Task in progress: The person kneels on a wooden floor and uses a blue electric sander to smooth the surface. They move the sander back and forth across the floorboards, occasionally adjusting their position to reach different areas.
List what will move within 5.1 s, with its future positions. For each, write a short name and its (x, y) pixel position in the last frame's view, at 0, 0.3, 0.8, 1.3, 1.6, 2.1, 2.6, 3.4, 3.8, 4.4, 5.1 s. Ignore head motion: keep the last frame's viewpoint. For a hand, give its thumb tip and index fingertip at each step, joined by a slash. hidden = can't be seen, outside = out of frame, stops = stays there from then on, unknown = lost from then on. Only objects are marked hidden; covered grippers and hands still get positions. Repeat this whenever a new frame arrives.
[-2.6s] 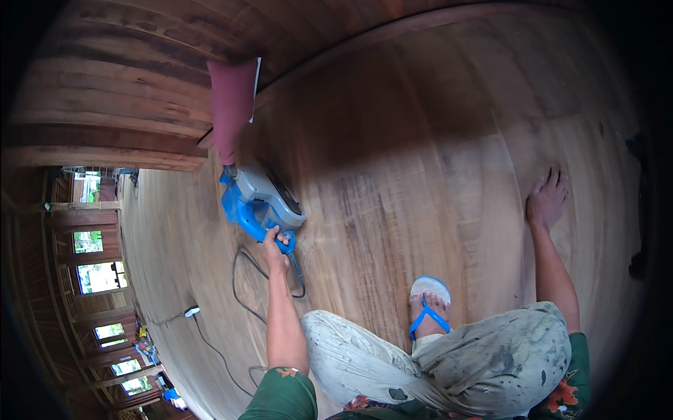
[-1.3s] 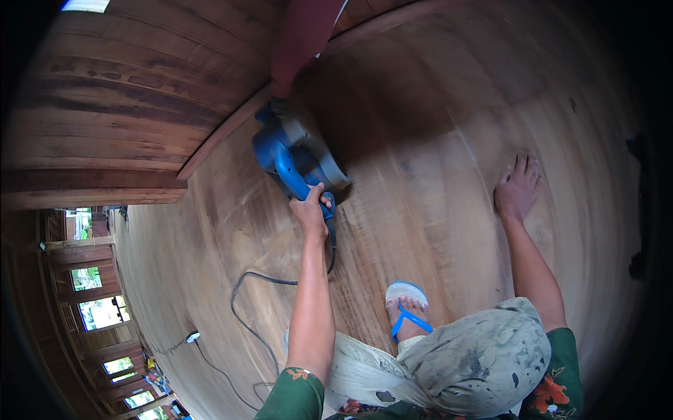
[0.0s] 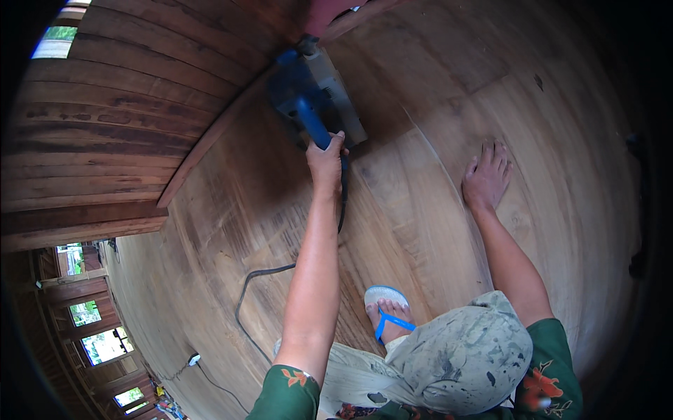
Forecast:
blue corded belt sander with pink dust bag: (312, 100) (326, 108) (332, 123) (311, 149) (293, 167) (273, 195) (271, 186) (271, 183) (266, 184) (273, 185) (269, 211)
left hand: (342, 133)/(337, 138) (357, 143)/(353, 149) (359, 156)/(356, 164) (338, 190)/(336, 196) (315, 201)/(313, 207) (301, 224)/(300, 231) (298, 210)/(299, 214) (312, 208)/(301, 201) (310, 306)/(306, 295) (308, 384)/(298, 387) (303, 372)/(291, 376)

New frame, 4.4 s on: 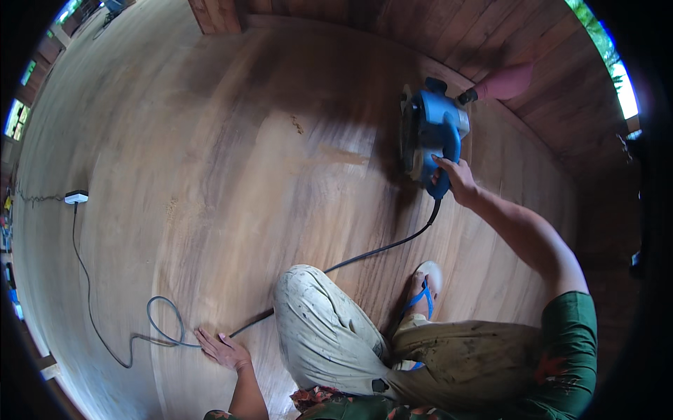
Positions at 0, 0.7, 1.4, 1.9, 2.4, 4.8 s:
blue corded belt sander with pink dust bag: (434, 133) (438, 146) (451, 198) (459, 125) (459, 95) (462, 171)
left hand: (218, 333)/(198, 329) (217, 314)/(197, 309) (219, 306)/(199, 302) (223, 234)/(193, 224) (339, 156)/(344, 150) unknown
right hand: (435, 157)/(438, 166) (428, 173)/(433, 186) (431, 233)/(433, 246) (443, 146)/(444, 158) (448, 111)/(450, 122) (443, 203)/(444, 212)

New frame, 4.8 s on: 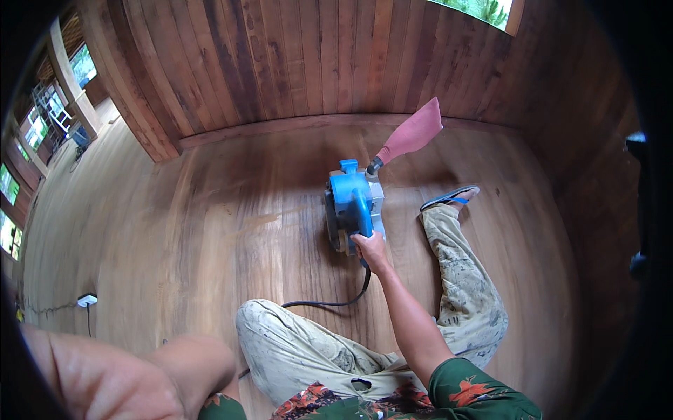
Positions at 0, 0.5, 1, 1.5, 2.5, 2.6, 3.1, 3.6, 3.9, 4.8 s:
blue corded belt sander with pink dust bag: (354, 206) (349, 195) (339, 172) (348, 192) (352, 168) (349, 160) (338, 173) (334, 216) (315, 200) (255, 216)
right hand: (352, 235)/(357, 242) (348, 224)/(352, 230) (339, 196)/(341, 203) (344, 221)/(348, 228) (351, 189)/(355, 197) (348, 178)/(352, 183) (338, 191)/(342, 197) (337, 252)/(342, 258) (319, 230)/(324, 236) (251, 243)/(255, 247)

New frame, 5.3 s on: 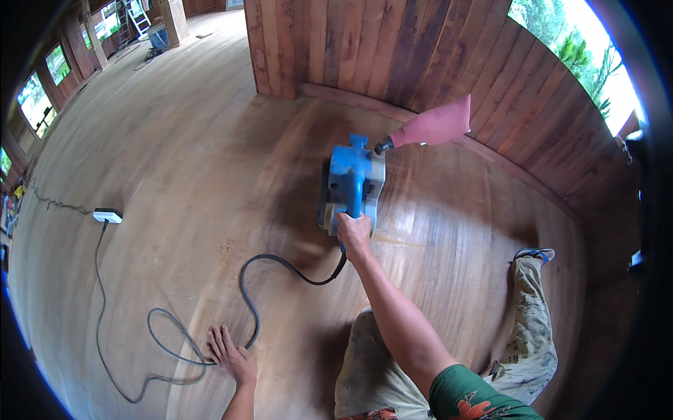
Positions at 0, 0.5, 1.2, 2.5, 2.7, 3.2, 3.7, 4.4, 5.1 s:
blue corded belt sander with pink dust bag: (351, 187) (317, 178) (354, 182) (432, 236) (429, 240) (425, 208) (443, 174) (470, 250) (476, 191)
right hand: (339, 214)/(343, 221) (307, 206)/(307, 211) (343, 210)/(342, 213) (415, 267)/(416, 274) (412, 278)/(413, 287) (410, 235)/(411, 244) (438, 191)/(439, 196) (461, 284)/(462, 292) (471, 208)/(472, 213)

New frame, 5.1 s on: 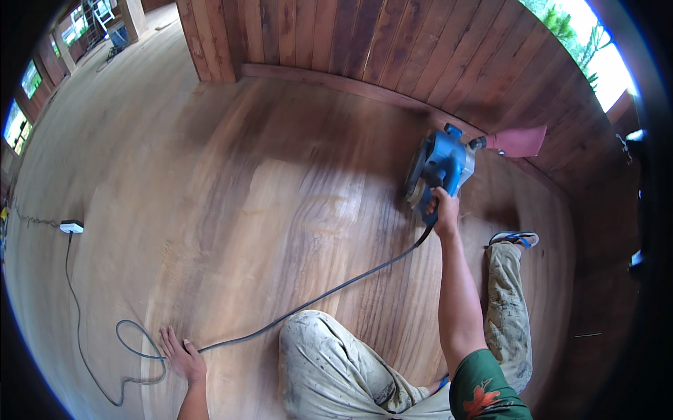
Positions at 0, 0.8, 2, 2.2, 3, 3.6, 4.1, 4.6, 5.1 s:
blue corded belt sander with pink dust bag: (440, 169) (445, 213) (426, 260) (421, 257) (422, 226) (427, 158) (437, 175) (435, 163) (412, 146)
left hand: (184, 342)/(168, 328) (185, 314)/(172, 302) (406, 185)/(412, 171) (404, 185)/(414, 172) (321, 209)/(319, 186) (300, 243)/(287, 216) (382, 180)/(376, 159) (356, 212)/(354, 189) (223, 261)/(209, 241)
right hand: (433, 189)/(436, 195) (437, 250)/(441, 261) (417, 315)/(423, 321) (414, 309)/(418, 315) (411, 277)/(413, 280) (420, 181)/(423, 188) (432, 206)/(434, 214) (425, 186)/(428, 193) (403, 166)/(405, 172)

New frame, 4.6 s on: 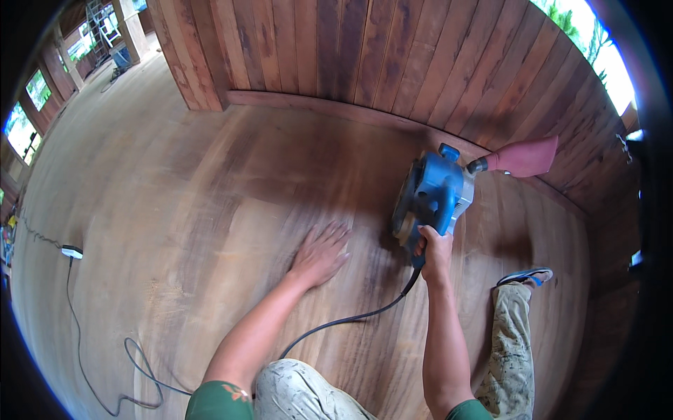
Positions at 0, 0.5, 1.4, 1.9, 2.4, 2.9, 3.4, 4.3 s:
blue corded belt sander with pink dust bag: (433, 198) (406, 180) (367, 206) (372, 227) (426, 202) (441, 225) (433, 320) (432, 207)
left hand: (344, 255)/(342, 229) (207, 300)/(193, 279) stops
right hand: (422, 226)/(425, 235) (396, 203)/(399, 211) (358, 236)/(361, 247) (359, 263)/(362, 276) (422, 227)/(425, 236) (433, 257)/(436, 266) (412, 367)/(415, 373) (426, 234)/(428, 243)

